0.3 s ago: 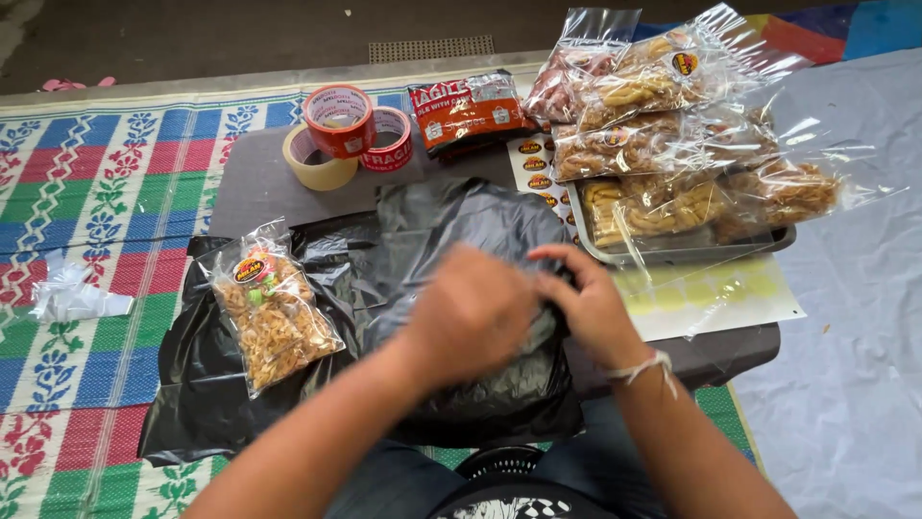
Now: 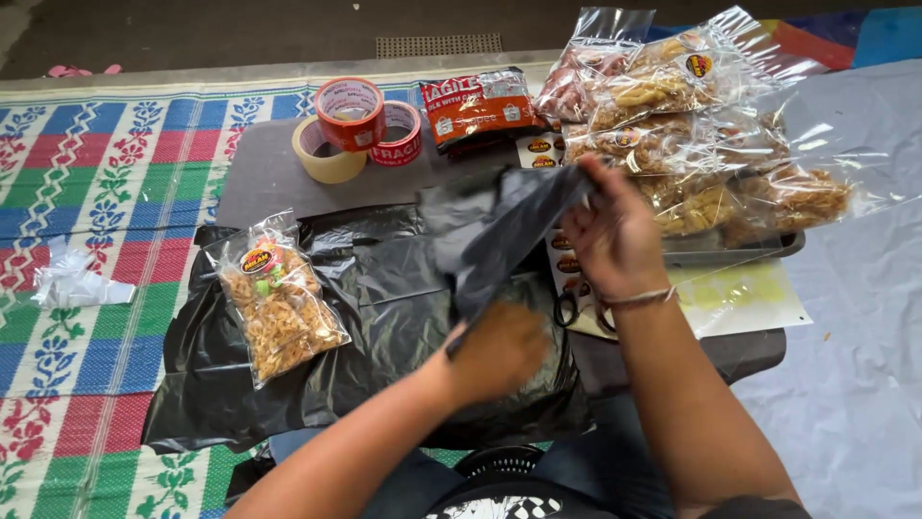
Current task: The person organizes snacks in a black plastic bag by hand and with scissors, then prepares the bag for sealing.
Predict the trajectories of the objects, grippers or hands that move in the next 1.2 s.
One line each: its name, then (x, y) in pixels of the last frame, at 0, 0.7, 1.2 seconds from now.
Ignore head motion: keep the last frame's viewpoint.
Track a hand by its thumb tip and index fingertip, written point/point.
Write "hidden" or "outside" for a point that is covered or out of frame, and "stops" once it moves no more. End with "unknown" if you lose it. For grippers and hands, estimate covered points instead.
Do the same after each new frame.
black plastic bag: (511, 231) (722, 161) (513, 247)
black plastic bag: (461, 231) (461, 306) (466, 373)
left hand: (542, 352)/(530, 357) (522, 263)/(514, 210) (410, 164)/(443, 184)
right hand: (605, 166)/(587, 164) (815, 194)/(767, 168) (609, 256)/(633, 226)

